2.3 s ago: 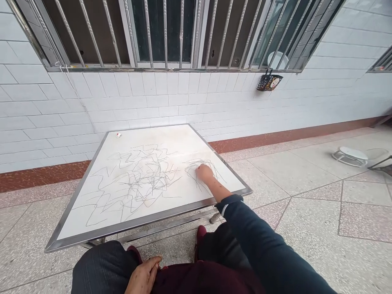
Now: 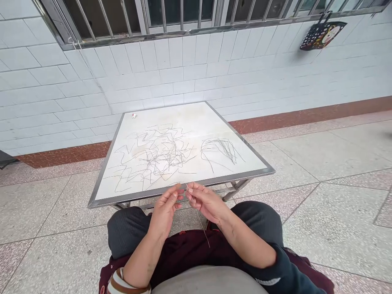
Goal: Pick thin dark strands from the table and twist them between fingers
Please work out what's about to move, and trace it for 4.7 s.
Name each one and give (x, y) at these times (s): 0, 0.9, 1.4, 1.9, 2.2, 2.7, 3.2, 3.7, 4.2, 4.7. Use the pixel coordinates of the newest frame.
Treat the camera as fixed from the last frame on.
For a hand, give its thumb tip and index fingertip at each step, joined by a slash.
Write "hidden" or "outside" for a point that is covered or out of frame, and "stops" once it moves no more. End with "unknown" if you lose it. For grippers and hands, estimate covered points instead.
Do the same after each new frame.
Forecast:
thin dark wire strand: (195, 209) (176, 205) (175, 205) (173, 206) (175, 203) (173, 191) (171, 158) (170, 147) (171, 148) (170, 151)
left hand: (176, 194)/(179, 186) (170, 196)/(167, 189) (171, 200)/(169, 195) (166, 196)/(164, 195) (167, 194)/(166, 188) (174, 184)/(172, 176) (170, 157)/(167, 149) (169, 144)/(167, 138) (170, 151)/(171, 147) (171, 154)/(173, 159)
right hand: (189, 190)/(190, 193) (180, 206)/(181, 208) (179, 205)/(181, 208) (178, 210)/(177, 204) (179, 204)/(178, 201) (175, 192)/(175, 194) (172, 156)/(173, 157) (172, 142)/(173, 145) (178, 139)/(173, 141) (168, 147)/(169, 149)

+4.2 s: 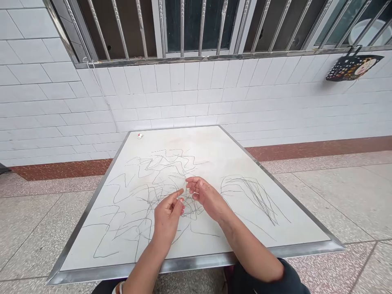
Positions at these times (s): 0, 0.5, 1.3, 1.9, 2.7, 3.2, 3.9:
thin dark wire strand: (184, 194) (183, 200) (176, 192) (179, 191) (178, 193) hidden hidden
left hand: (183, 198)/(183, 190) (184, 204)/(186, 211) (165, 199)/(172, 189) (163, 198)/(170, 190) (163, 191)/(160, 177) (163, 191)/(165, 182) (183, 198)/(181, 187)
right hand: (197, 183)/(187, 183) (182, 194)/(182, 196) (185, 192)/(182, 189) (193, 187)/(189, 190) (194, 192)/(193, 191) (191, 189)/(191, 188) (235, 200)/(238, 203)

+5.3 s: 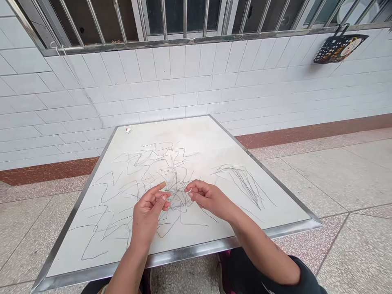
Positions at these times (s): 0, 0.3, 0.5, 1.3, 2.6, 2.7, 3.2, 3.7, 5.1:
thin dark wire strand: (184, 192) (185, 189) (177, 196) (169, 207) (162, 207) (165, 206) (165, 207) (164, 206) (165, 202)
left hand: (165, 195)/(163, 184) (148, 190)/(157, 184) (169, 196)/(169, 189) (169, 199)/(166, 191) (156, 196)/(153, 190) (160, 197)/(157, 190) (161, 196)/(160, 189) stops
right hand: (190, 194)/(187, 194) (189, 190)/(185, 189) (183, 195)/(181, 197) (170, 212)/(172, 212) (167, 216)/(167, 216) (168, 213)/(169, 214) (168, 213)/(166, 211) (169, 213)/(166, 210) (176, 200)/(185, 179)

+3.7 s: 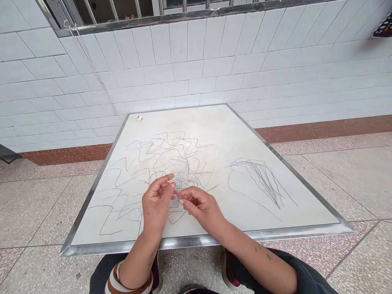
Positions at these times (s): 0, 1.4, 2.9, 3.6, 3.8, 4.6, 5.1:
thin dark wire strand: (233, 190) (233, 190) hidden (237, 188) (234, 189) (202, 193) (200, 183)
left hand: (175, 184)/(173, 177) (176, 184)/(173, 177) (178, 184)/(179, 177) (197, 192)/(195, 185) (200, 191)/(197, 184) (190, 193)/(188, 179) (187, 189)/(186, 176)
right hand: (181, 202)/(178, 198) (190, 189)/(200, 169) (200, 171)/(203, 171) (245, 189)/(245, 188) (243, 189)/(242, 191) (209, 198)/(204, 199) (203, 184)/(200, 184)

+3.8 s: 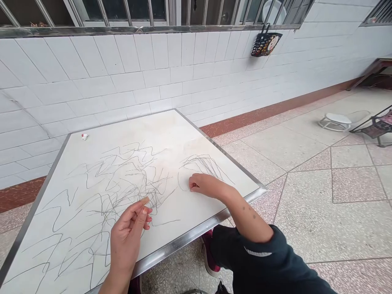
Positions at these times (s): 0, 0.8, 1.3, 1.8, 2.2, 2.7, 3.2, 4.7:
thin dark wire strand: (188, 190) (150, 209) (149, 198) (145, 200) (143, 204) (136, 201) (134, 214) (125, 221)
left hand: (147, 209)/(146, 200) (138, 214)/(136, 198) (134, 211)/(135, 195) (132, 213)/(129, 194) (134, 214)/(133, 195) (119, 209)/(119, 193) (133, 212)/(134, 207) (119, 212)/(122, 203)
right hand: (194, 189)/(193, 190) (156, 213)/(154, 215) (152, 199)/(151, 199) (153, 198)/(152, 198) (151, 204)/(150, 204) (150, 195)/(150, 195) (135, 215)/(140, 208) (133, 222)/(129, 222)

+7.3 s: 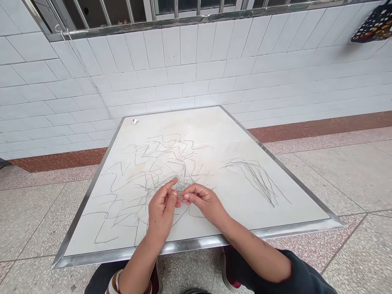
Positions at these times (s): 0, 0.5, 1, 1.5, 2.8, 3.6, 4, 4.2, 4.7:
thin dark wire strand: (181, 197) (182, 195) (185, 196) (185, 194) (178, 186) (183, 186) (184, 185) (185, 186) (180, 190)
left hand: (176, 192)/(176, 179) (177, 192)/(175, 178) (184, 196)/(180, 180) (182, 195)/(177, 178) (167, 188)/(169, 175) (170, 191)/(173, 174) (170, 196)/(173, 173) (173, 190)/(166, 171) (172, 191)/(169, 176)
right hand: (184, 195)/(183, 197) (186, 194)/(186, 193) (186, 194)/(186, 192) (187, 189)/(186, 189) (192, 186)/(189, 187) (194, 186)/(186, 179) (195, 186)/(187, 178) (194, 186)/(186, 178) (189, 192)/(180, 184)

